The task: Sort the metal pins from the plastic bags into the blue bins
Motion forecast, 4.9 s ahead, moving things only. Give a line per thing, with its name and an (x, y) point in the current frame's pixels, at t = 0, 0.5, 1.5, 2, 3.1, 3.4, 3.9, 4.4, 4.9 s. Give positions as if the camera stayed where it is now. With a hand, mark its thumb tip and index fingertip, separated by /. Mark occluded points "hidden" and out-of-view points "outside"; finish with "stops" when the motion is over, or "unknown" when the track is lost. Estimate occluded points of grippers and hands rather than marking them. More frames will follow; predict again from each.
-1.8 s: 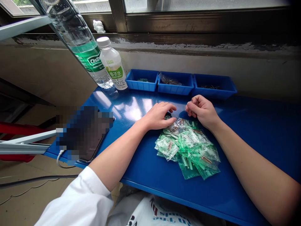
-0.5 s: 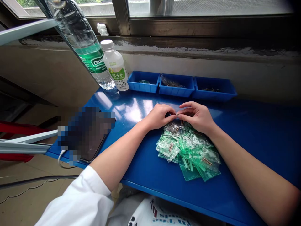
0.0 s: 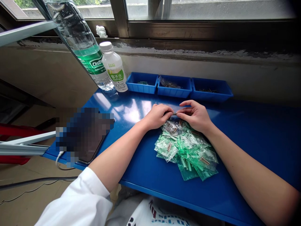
clear plastic bag of metal pins: (174, 111) (175, 109) (168, 83) hidden hidden hidden hidden hidden hidden
left hand: (172, 113)/(174, 114) (168, 110)/(171, 111) (161, 97)/(159, 78) (165, 105)/(169, 94) (90, 155)/(82, 145) (87, 153)/(77, 144) (90, 156)/(83, 145) stops
right hand: (177, 115)/(179, 105) (180, 111)/(182, 103) (175, 115)/(172, 109) (171, 124)/(166, 119) (172, 121)/(169, 117) stops

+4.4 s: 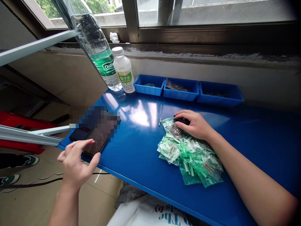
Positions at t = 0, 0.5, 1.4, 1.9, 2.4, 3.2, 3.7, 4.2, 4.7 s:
left hand: (97, 151)/(93, 142) (96, 151)/(92, 142) (98, 152)/(95, 144) (95, 150)/(91, 142) (91, 147)/(87, 139) (97, 149)/(94, 143) (112, 140)/(108, 125) (114, 132)/(105, 112) (110, 133)/(102, 116)

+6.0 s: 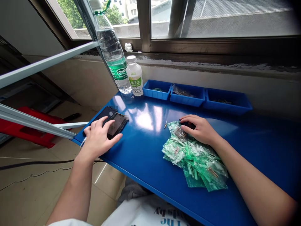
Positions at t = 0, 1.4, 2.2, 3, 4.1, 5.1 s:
clear plastic bag of metal pins: hidden hidden hidden (180, 125) (187, 120) (186, 92)
left hand: (118, 134)/(114, 122) (125, 126)/(127, 117) (133, 123)/(135, 110) (184, 121)/(184, 120) (189, 124)/(194, 119) (173, 105)/(175, 103)
right hand: (182, 126)/(180, 124) (182, 127)/(179, 124) (183, 125)/(179, 123) (182, 130)/(181, 126) (196, 114)/(194, 113) (190, 117)/(189, 115)

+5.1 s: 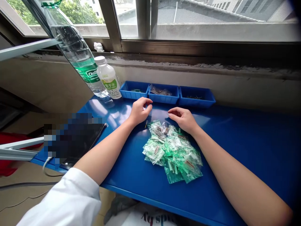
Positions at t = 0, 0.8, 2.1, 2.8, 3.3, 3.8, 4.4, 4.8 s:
clear plastic bag of metal pins: (163, 129) (163, 129) (158, 89) (161, 91) hidden hidden hidden hidden
loose metal pin: (146, 124) (146, 124) (146, 124) (146, 124) (146, 124) (147, 124) (158, 121) (167, 119)
left hand: (151, 105)/(153, 103) (152, 111)/(154, 110) (155, 101)/(156, 90) (148, 101)/(150, 94) (148, 119)/(141, 121) (145, 122)/(142, 123) (167, 121)/(166, 120) (169, 120)/(168, 120)
right hand: (168, 115)/(167, 114) (164, 121)/(164, 121) (170, 110)/(170, 109) (167, 115)/(166, 114) (166, 117)/(166, 115) (166, 118)/(165, 116) (166, 118)/(164, 118) (167, 118)/(168, 121)

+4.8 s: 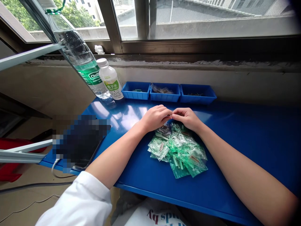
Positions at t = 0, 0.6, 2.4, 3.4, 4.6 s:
loose metal pin: (170, 116) (199, 94) hidden hidden hidden
clear plastic bag of metal pins: hidden (163, 127) (163, 127) (163, 127) (168, 112)
left hand: (173, 117)/(171, 117) (160, 111)/(160, 112) (158, 112)/(161, 112) (161, 119)/(165, 117) (164, 115)/(169, 113)
right hand: (170, 116)/(171, 118) (198, 94)/(198, 99) (206, 97)/(227, 77) (170, 121)/(169, 120) (173, 110)/(172, 109)

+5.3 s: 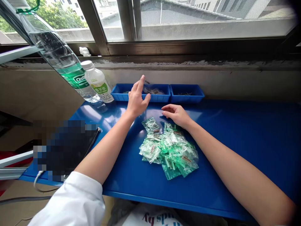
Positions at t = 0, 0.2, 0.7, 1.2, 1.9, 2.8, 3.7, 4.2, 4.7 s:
clear plastic bag of metal pins: (147, 85) (152, 91) hidden hidden hidden hidden hidden hidden hidden
green plastic bag of metal pins: (150, 125) (150, 125) (150, 125) (151, 124) (155, 114) (120, 90) (126, 93) hidden hidden
clear plastic bag of metal pins: hidden hidden hidden (157, 127) (157, 127) (157, 127) (158, 122) (159, 114) (148, 114)
left hand: (149, 94)/(145, 76) (144, 95)/(139, 78) (150, 117)/(155, 113) (150, 117)/(152, 116) (154, 109)/(153, 105) (130, 98)/(122, 83) (149, 113)/(152, 112) (153, 117)/(159, 116) (146, 108)/(146, 113)
right hand: (161, 113)/(161, 111) (161, 113)/(161, 111) (161, 114)/(161, 112) (162, 115)/(161, 113) (163, 116)/(160, 112) (164, 114)/(162, 105) (161, 119)/(160, 119) (163, 113)/(168, 109) (165, 107)/(166, 107)

